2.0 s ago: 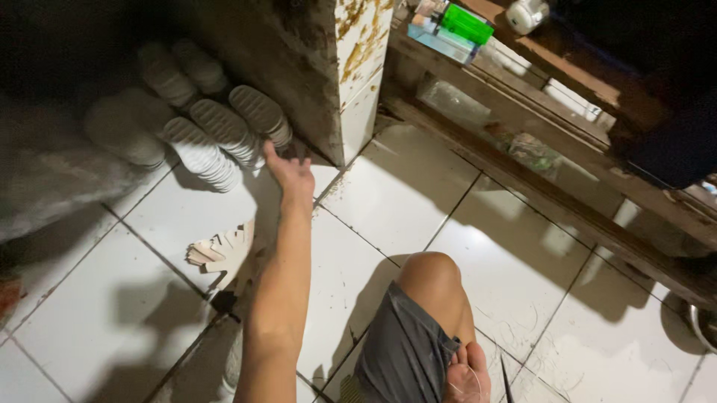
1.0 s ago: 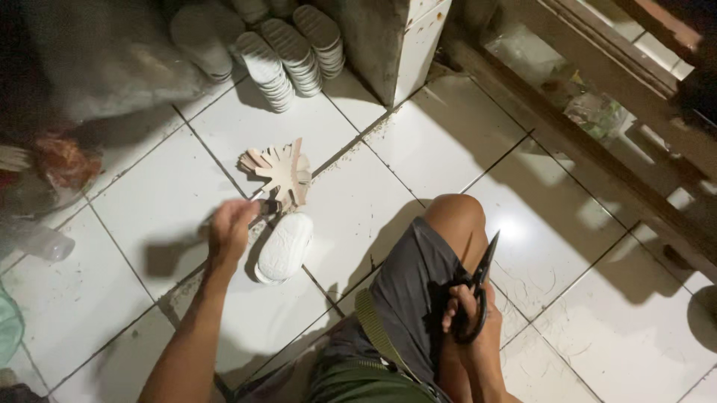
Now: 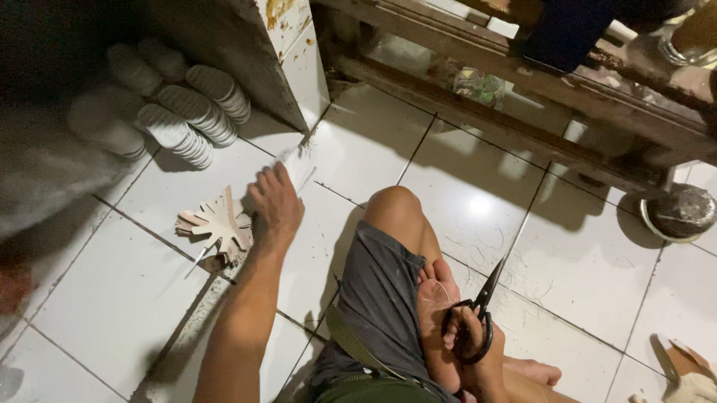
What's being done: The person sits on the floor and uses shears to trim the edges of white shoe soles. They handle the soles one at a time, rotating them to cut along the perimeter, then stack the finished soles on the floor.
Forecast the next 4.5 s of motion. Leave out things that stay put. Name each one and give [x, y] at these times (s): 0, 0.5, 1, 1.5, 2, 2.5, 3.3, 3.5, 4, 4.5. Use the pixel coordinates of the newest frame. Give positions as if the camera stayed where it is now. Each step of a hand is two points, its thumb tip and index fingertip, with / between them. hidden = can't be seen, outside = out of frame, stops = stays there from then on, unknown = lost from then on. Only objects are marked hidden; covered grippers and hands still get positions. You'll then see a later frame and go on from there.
black shears: [478, 311] [475, 302] [477, 305] [481, 311] [548, 369] outside [614, 385] [612, 382] [629, 386] [654, 399]
white shoe sole: hidden hidden hidden [324, 241] [541, 248] [687, 339] [627, 358] [616, 362] [623, 373] [609, 377]
stack of white ribbed soles: [294, 176] [303, 187] stops
stack of white smooth soles: [295, 170] [300, 194] [311, 217] [320, 247] [328, 249] stops
left hand: [299, 190]/[276, 148] [316, 213]/[282, 179] [317, 244]/[295, 212] [342, 230]/[325, 192] [517, 211]/[527, 185] [684, 307]/[679, 272] [632, 329]/[619, 303] [626, 329]/[613, 308] [654, 330]/[630, 352] [651, 332]/[624, 369]
right hand: [468, 310]/[455, 315] [466, 302]/[451, 309] [468, 303]/[452, 311] [471, 312]/[457, 318] [540, 375]/[523, 368] outside outside outside outside outside

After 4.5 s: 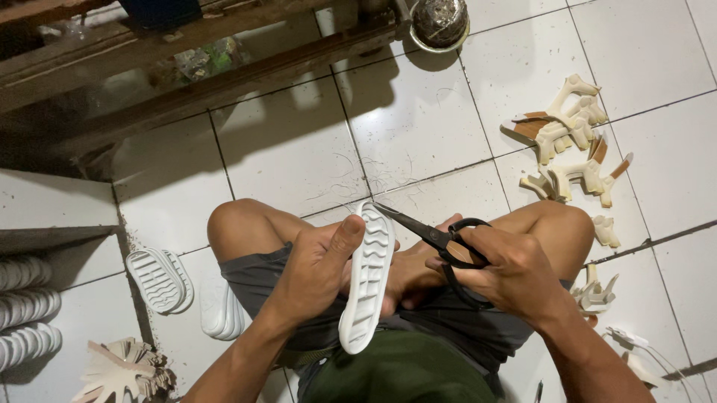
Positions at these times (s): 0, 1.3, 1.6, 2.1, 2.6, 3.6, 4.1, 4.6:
black shears: [437, 240] [421, 245] [398, 251] [435, 213] [429, 258] [410, 255] [433, 232] [420, 258]
white shoe sole: [367, 276] [376, 258] [373, 243] [371, 246] [300, 249] [348, 253] [365, 260] [365, 260]
left hand: [354, 222]/[391, 247] [338, 221]/[379, 205] [349, 229]/[362, 192] [410, 280]/[396, 221] [359, 278]/[329, 196] [370, 310]/[373, 234] [378, 314]/[384, 218] [324, 240]/[328, 195]
right hand: [436, 267]/[469, 256] [422, 275]/[439, 251] [406, 271]/[418, 260] [418, 238]/[412, 240] [422, 298]/[450, 252] [432, 278]/[437, 254] [413, 275]/[397, 256] [420, 293]/[442, 259]

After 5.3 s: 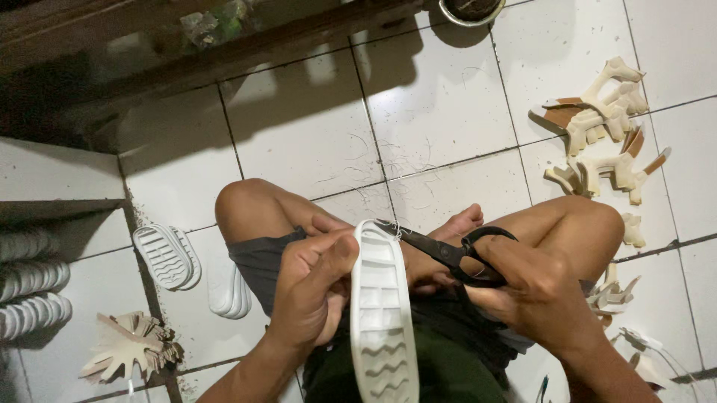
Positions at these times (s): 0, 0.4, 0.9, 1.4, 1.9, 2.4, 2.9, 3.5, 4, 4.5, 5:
black shears: [448, 255] [444, 250] [448, 265] [451, 268] [433, 250] [444, 217] [447, 206] [405, 218] [454, 258] [445, 271] [443, 254]
white shoe sole: [382, 313] [337, 301] [302, 260] [337, 244] [365, 271] [407, 200] [451, 126] stops
white shoe sole: [161, 256] [161, 256] [161, 256] [161, 256] [161, 256] [161, 256] [141, 261] [358, 218] [391, 219] [377, 209] [400, 270]
left hand: [340, 239]/[379, 244] [397, 248]/[419, 271] [377, 261]/[353, 192] [385, 282]/[374, 221] [377, 314]/[405, 248] [367, 222]/[357, 195] [140, 268]/[108, 271] [325, 226]/[306, 176] [380, 249]/[351, 176] [390, 249]/[336, 184] [370, 248]/[364, 194]
right hand: [468, 280]/[482, 258] [422, 284]/[422, 255] [434, 304]/[444, 259] [447, 300]/[481, 283] [443, 277]/[450, 249] [425, 231]/[424, 236] [435, 202]/[427, 209] [386, 241]/[384, 242] [434, 275]/[446, 261] [430, 298]/[442, 269] [450, 283]/[464, 257]

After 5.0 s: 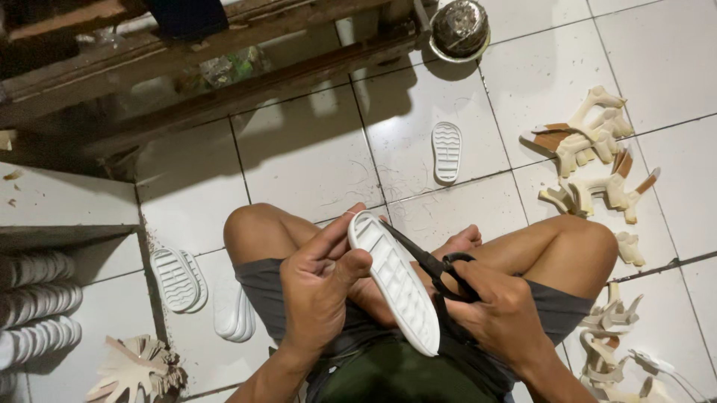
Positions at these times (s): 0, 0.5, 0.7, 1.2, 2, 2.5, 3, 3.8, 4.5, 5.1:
black shears: [432, 266] [438, 264] [443, 265] [450, 227] [452, 277] [440, 276] [438, 274] [420, 268] [443, 244] [436, 280]
white shoe sole: [393, 282] [382, 318] [373, 322] [365, 288] [321, 269] [332, 238] [341, 240] [366, 260] [395, 264] [366, 251]
left hand: [361, 256]/[357, 211] [342, 251]/[383, 246] [347, 249]/[382, 272] [411, 287]/[402, 246] [380, 292]/[364, 233] [368, 283]/[354, 218] [368, 287]/[361, 229] [379, 310]/[386, 248] [362, 272]/[366, 199] [332, 249]/[334, 198]
right hand: [440, 293]/[451, 268] [455, 288]/[472, 272] [454, 288]/[472, 269] [431, 260]/[422, 259] [445, 307]/[474, 289] [437, 308]/[465, 285] [437, 302]/[460, 280] [428, 295]/[444, 262] [436, 279]/[422, 282] [434, 308]/[455, 288]

